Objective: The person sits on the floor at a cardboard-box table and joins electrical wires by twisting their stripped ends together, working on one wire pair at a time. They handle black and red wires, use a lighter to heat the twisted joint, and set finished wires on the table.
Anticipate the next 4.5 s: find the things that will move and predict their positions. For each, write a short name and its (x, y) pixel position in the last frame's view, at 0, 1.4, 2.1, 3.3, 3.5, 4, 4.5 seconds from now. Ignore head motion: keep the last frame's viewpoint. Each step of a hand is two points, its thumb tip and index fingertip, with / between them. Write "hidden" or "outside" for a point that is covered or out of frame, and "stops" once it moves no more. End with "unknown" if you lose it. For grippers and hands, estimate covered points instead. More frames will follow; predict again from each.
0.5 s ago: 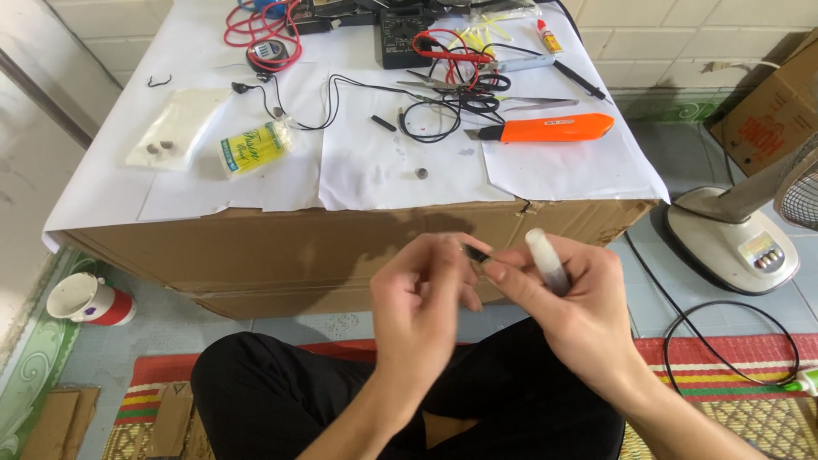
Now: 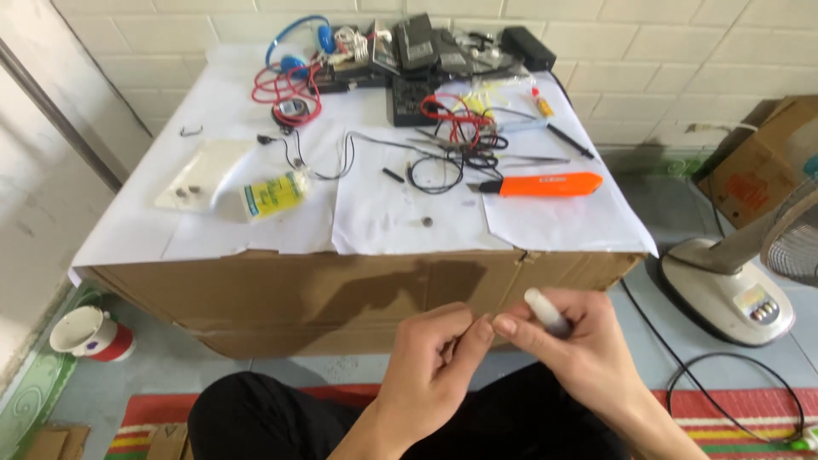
small black plastic casing: hidden (488, 298) (494, 306) (495, 308) (467, 314) (437, 319) hidden
small translucent white tube: (547, 313) (547, 306) (552, 316) (554, 314) (529, 326) (489, 313) (478, 244)
left hand: (490, 324)/(462, 365) (418, 276)/(435, 271) (398, 232)/(382, 214) (416, 320)/(402, 320) (465, 330)/(453, 302) (448, 335)/(440, 303) (356, 301)/(381, 315)
right hand: (504, 325)/(505, 333) (515, 309)/(505, 316) (525, 317)/(512, 320) (526, 320)/(516, 330) (503, 327)/(492, 334) (470, 322)/(461, 336) (468, 253)/(470, 237)

